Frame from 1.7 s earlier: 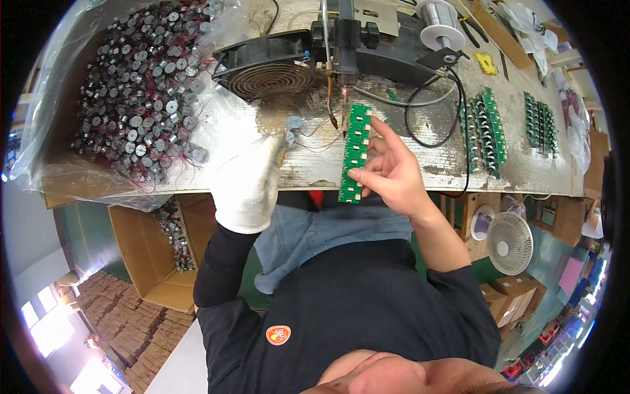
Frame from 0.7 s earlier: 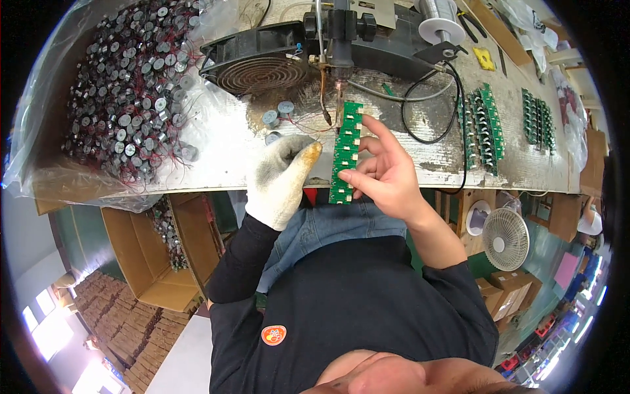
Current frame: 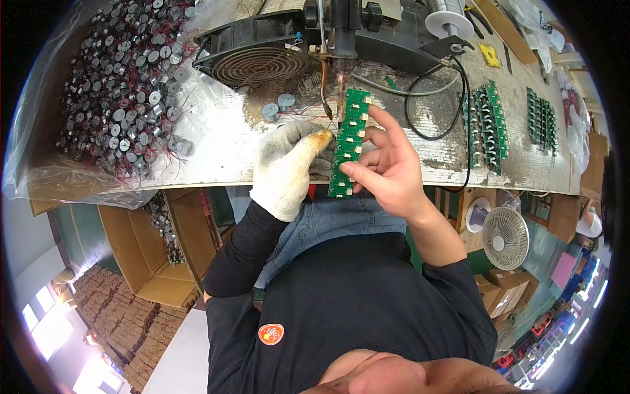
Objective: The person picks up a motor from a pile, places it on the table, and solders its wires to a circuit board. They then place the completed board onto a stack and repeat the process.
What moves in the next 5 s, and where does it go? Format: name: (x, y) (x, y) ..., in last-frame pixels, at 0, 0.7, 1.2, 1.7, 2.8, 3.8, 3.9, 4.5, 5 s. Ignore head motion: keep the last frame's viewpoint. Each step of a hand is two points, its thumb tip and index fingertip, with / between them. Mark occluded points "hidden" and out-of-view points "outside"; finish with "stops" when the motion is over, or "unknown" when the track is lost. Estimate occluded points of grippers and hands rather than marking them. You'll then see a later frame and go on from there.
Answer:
green circuit board strip: (350, 143) (348, 144) (349, 146) (349, 146) (360, 131) stops
small round wired motor: hidden hidden hidden hidden hidden (210, 126) (210, 126) (224, 125) (222, 158)
left hand: (319, 135)/(328, 133) (319, 137)/(327, 135) (324, 142)/(328, 145) (325, 141)/(328, 144) (185, 107)/(182, 105) (175, 142)/(148, 133) (180, 160)/(154, 161) (237, 128)/(221, 127) (235, 145)/(226, 144)
right hand: (350, 169)/(367, 107) (349, 170)/(365, 110) (349, 172)/(364, 111) (350, 171)/(366, 110) (359, 150)/(373, 103) stops

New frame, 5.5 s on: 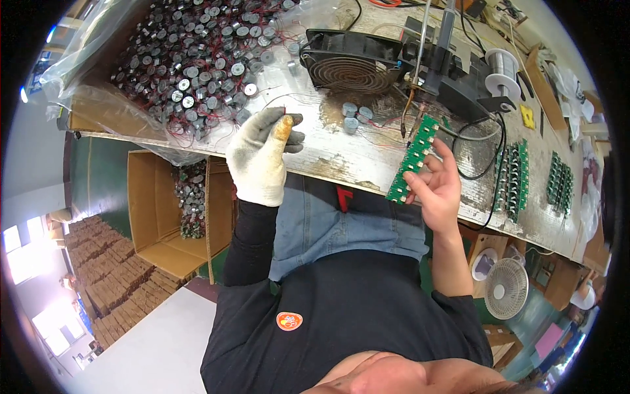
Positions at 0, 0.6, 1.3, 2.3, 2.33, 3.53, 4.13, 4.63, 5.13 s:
green circuit board strip: (413, 159) (407, 157) (409, 152) (408, 154) (408, 154) (404, 154) (419, 145) (420, 145) (414, 143)
small round wired motor: (305, 145) (331, 145) hidden hidden hidden hidden (342, 130) stops
left hand: (286, 121)/(280, 112) (377, 162)/(374, 161) (382, 156)/(380, 158) (380, 158)/(379, 159) (380, 158)/(379, 159) (377, 164)/(370, 151) (282, 104)/(289, 92) (302, 123)/(303, 116) (374, 156)/(368, 151)

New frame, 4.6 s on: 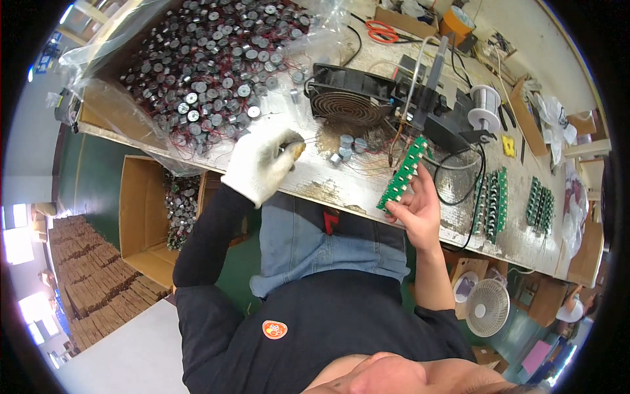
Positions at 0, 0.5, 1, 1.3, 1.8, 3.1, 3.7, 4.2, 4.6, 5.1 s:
small round wired motor: hidden hidden hidden hidden hidden hidden (250, 114) (253, 119) (264, 131) (278, 147)
left hand: (298, 149)/(298, 142) (361, 182)/(355, 178) (369, 180)/(363, 178) (368, 176)/(366, 177) (368, 181)/(362, 178) (337, 188)/(331, 163) (241, 122)/(248, 110) (249, 110)/(246, 107) (273, 145)/(275, 136) (276, 137)/(279, 130)

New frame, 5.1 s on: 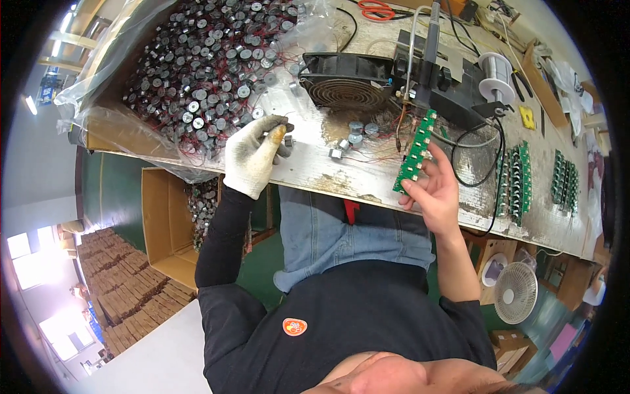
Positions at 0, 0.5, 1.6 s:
left hand: (284, 131)/(287, 123) (367, 174)/(367, 171) (381, 171)/(382, 170)

